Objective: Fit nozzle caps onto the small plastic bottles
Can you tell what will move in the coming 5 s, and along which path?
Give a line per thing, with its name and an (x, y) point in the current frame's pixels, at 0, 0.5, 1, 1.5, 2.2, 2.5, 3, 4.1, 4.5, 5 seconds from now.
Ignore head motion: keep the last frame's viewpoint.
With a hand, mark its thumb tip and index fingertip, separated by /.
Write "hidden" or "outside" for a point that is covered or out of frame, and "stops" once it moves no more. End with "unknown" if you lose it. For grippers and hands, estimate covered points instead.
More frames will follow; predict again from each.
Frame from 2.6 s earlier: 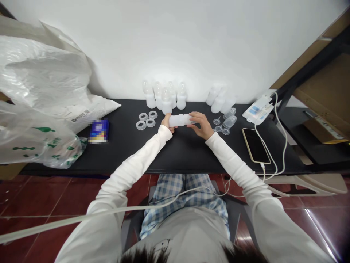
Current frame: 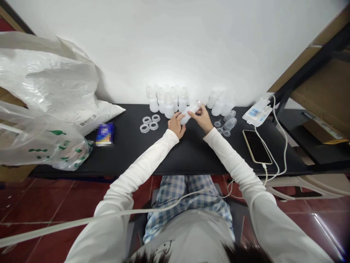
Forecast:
small translucent plastic bottle: (187, 116) (180, 112) stops
small translucent plastic bottle: (217, 108) (217, 108) (217, 108) (217, 108) (217, 108) (217, 108) (217, 108) (217, 108) (217, 108) (213, 114)
clear dome cap: (197, 105) (182, 99) stops
translucent screw ring: (154, 126) (156, 126) (183, 126) (193, 120) (193, 121) (192, 123) (193, 123) (213, 110) (220, 97) (215, 104)
clear pointed nozzle: hidden hidden hidden (201, 123) (194, 120) (192, 123) (192, 123) (213, 109) hidden hidden
left hand: (184, 126)/(184, 116) (170, 127)/(169, 121) (184, 130)/(186, 125) (189, 116)/(191, 119) (194, 118)/(192, 119) (194, 120)/(192, 121) (194, 124)/(190, 121) (195, 127)/(191, 123) stops
right hand: (188, 112)/(193, 102) (181, 112)/(189, 100) (214, 138)/(213, 133) (200, 121)/(200, 119) (192, 121)/(193, 119) (192, 121)/(193, 122) (192, 122)/(194, 122) (216, 102)/(213, 107) (219, 92)/(220, 96) (211, 100)/(209, 102)

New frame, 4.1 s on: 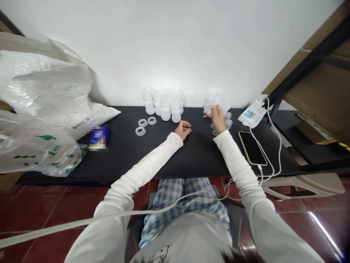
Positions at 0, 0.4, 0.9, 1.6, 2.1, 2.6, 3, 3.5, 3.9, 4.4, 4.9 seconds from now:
small translucent plastic bottle: (212, 110) (212, 110) (208, 116) (187, 124) (183, 130) (185, 129) (189, 127) (184, 127) (183, 128) (184, 127) (188, 125)
clear dome cap: (229, 124) (229, 124) (229, 124) (229, 124) (229, 124) (229, 124) (229, 124) (230, 123) (204, 122) (201, 120) (202, 115)
translucent screw ring: (208, 113) (216, 100) (210, 106) (198, 118) (195, 125) (196, 123) (198, 126) (194, 124) (195, 125) (195, 124) (196, 119)
clear pointed nozzle: (208, 111) hidden hidden (202, 117) (199, 123) (200, 123) (200, 123) (200, 122) (201, 123) hidden hidden
left hand: (191, 129)/(188, 125) (190, 130)/(189, 127) (190, 130)/(189, 125) (190, 127)/(186, 119) (184, 121)/(187, 129) (188, 125)/(189, 126) (187, 131)/(189, 124) (184, 130)/(184, 121) (185, 135)/(185, 122) (188, 131)/(188, 124) (191, 131)/(186, 118)
right hand: (212, 105)/(209, 109) (215, 94)/(216, 98) (207, 102)/(205, 104) (203, 114)/(202, 113) (196, 124)/(197, 124) (195, 124)/(194, 121) (199, 118)/(198, 126) (226, 122)/(231, 119) (204, 128)/(202, 119) (195, 116)/(199, 121) (194, 111)/(197, 113)

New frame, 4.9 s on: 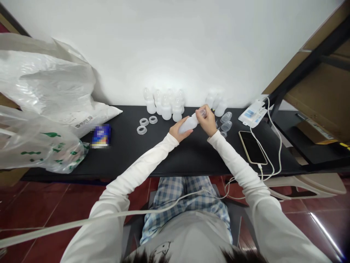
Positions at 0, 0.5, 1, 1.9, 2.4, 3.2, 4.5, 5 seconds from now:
small translucent plastic bottle: (188, 124) (195, 110) (186, 102) stops
clear dome cap: (202, 114) (206, 98) (188, 91) stops
translucent screw ring: (196, 118) (202, 104) (187, 96) stops
translucent screw ring: (153, 120) (153, 120) (152, 120) (189, 120) (190, 121) (187, 120) (185, 125) (189, 125)
clear pointed nozzle: hidden hidden hidden (204, 120) (193, 122) (185, 151) (186, 124) (190, 125)
left hand: (191, 130)/(186, 117) (170, 120)/(167, 112) (161, 125)/(157, 119) (185, 115)/(188, 120) (185, 118)/(186, 121) (183, 117)/(185, 121) (188, 124)/(186, 122) (189, 124)/(189, 122)
right hand: (194, 111)/(198, 112) (192, 107)/(203, 99) (188, 105)/(193, 95) (201, 122)/(202, 120) (195, 117)/(192, 119) (187, 148)/(185, 148) (187, 125)/(189, 124) (189, 122)/(192, 124)

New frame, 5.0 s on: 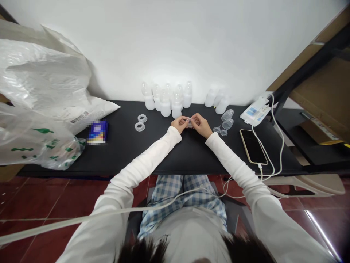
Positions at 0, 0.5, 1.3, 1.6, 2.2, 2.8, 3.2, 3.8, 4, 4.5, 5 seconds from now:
small translucent plastic bottle: (209, 99) (209, 99) (209, 99) (209, 99) (209, 99) (209, 99) (209, 99) (209, 99) (209, 99) (203, 98) (206, 107)
translucent screw ring: (189, 122) (189, 122) (189, 121) (189, 121) (189, 122) (189, 122) (190, 124) (190, 124) (190, 122) (225, 110) (223, 109)
clear pointed nozzle: (190, 122) (189, 123) (189, 121) (190, 121) (189, 123) (190, 121) (190, 124) (190, 124) (191, 122) (225, 109) (224, 108)
left hand: (189, 121)/(189, 120) (189, 120)/(188, 118) (188, 122)/(185, 119) (189, 123)/(186, 121) (189, 119)/(186, 120) (192, 123)/(188, 121) (190, 122)/(187, 122) (189, 125)/(186, 122) (190, 123)/(187, 121) (206, 105)/(202, 98) (206, 114)/(202, 109)
right hand: (189, 120)/(192, 121) (189, 120)/(190, 119) (187, 122)/(187, 118) (186, 123)/(188, 119) (189, 119)/(187, 118) (190, 122)/(190, 121) (190, 121)/(189, 120) (188, 123)/(188, 121) (190, 124)/(190, 116) (218, 106)/(221, 108) (218, 107)/(220, 104)

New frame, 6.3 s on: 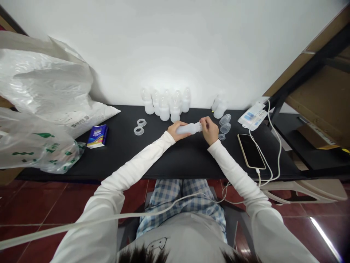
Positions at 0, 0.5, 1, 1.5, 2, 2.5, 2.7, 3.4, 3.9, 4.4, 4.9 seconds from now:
small translucent plastic bottle: (188, 129) (184, 135) (189, 131) (190, 132) (186, 127) (186, 131) (184, 134) (186, 131) (187, 138) (180, 130) (152, 113)
clear dome cap: (225, 129) (225, 129) (225, 129) (225, 129) (227, 128) (205, 126) (199, 128) (203, 129) (202, 136) (194, 128) (148, 101)
translucent screw ring: (199, 127) (196, 132) (198, 131) (200, 131) (196, 126) (197, 127) (195, 130) (197, 130) (197, 138) (188, 129) (150, 106)
translucent screw ring: (142, 123) (142, 123) (142, 123) (142, 123) (142, 123) (142, 123) (142, 123) (142, 123) (142, 123) (142, 123) (155, 126)
left hand: (191, 134)/(187, 127) (187, 128)/(189, 143) (191, 135)/(190, 126) (192, 137)/(191, 126) (187, 133)/(186, 121) (188, 130)/(187, 126) (187, 127)/(188, 134) (192, 133)/(188, 127) (187, 140)/(189, 129) (180, 134)/(178, 124) (157, 119)/(148, 111)
right hand: (201, 119)/(200, 123) (193, 136)/(190, 127) unknown

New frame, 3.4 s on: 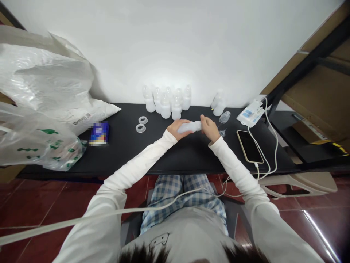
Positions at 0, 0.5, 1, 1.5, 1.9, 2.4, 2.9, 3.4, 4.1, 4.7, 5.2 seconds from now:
small translucent plastic bottle: (188, 128) (189, 134) (181, 127) (154, 111) (139, 112) stops
clear dome cap: (204, 125) (203, 133) (195, 124) (150, 99) (126, 110) stops
translucent screw ring: (199, 126) (198, 134) (190, 125) (151, 104) (131, 110) stops
translucent screw ring: (143, 120) (143, 120) (143, 120) (156, 123) (167, 125) (181, 129) (186, 120) (189, 122) (186, 125) stops
clear pointed nozzle: (216, 130) (216, 130) (216, 130) (213, 131) (212, 130) (199, 122) (189, 120) (190, 122) (187, 125) stops
left hand: (193, 130)/(189, 125) (188, 137)/(190, 126) (181, 132)/(179, 122) (157, 117)/(148, 109) (151, 125)/(143, 120) (184, 129)/(180, 127) (186, 117)/(185, 118) (188, 121)/(186, 122) (187, 123)/(185, 123) (186, 125)/(184, 123) (185, 127)/(183, 124)
right hand: (202, 117)/(201, 125) (196, 120)/(195, 130) (192, 119)/(192, 120) (213, 131)/(212, 130) (210, 130)/(212, 130) (198, 123)/(195, 121) (188, 119)/(190, 118) (187, 122)/(189, 118) (186, 122)/(187, 122) (186, 123)/(186, 122) (186, 125)/(186, 123)

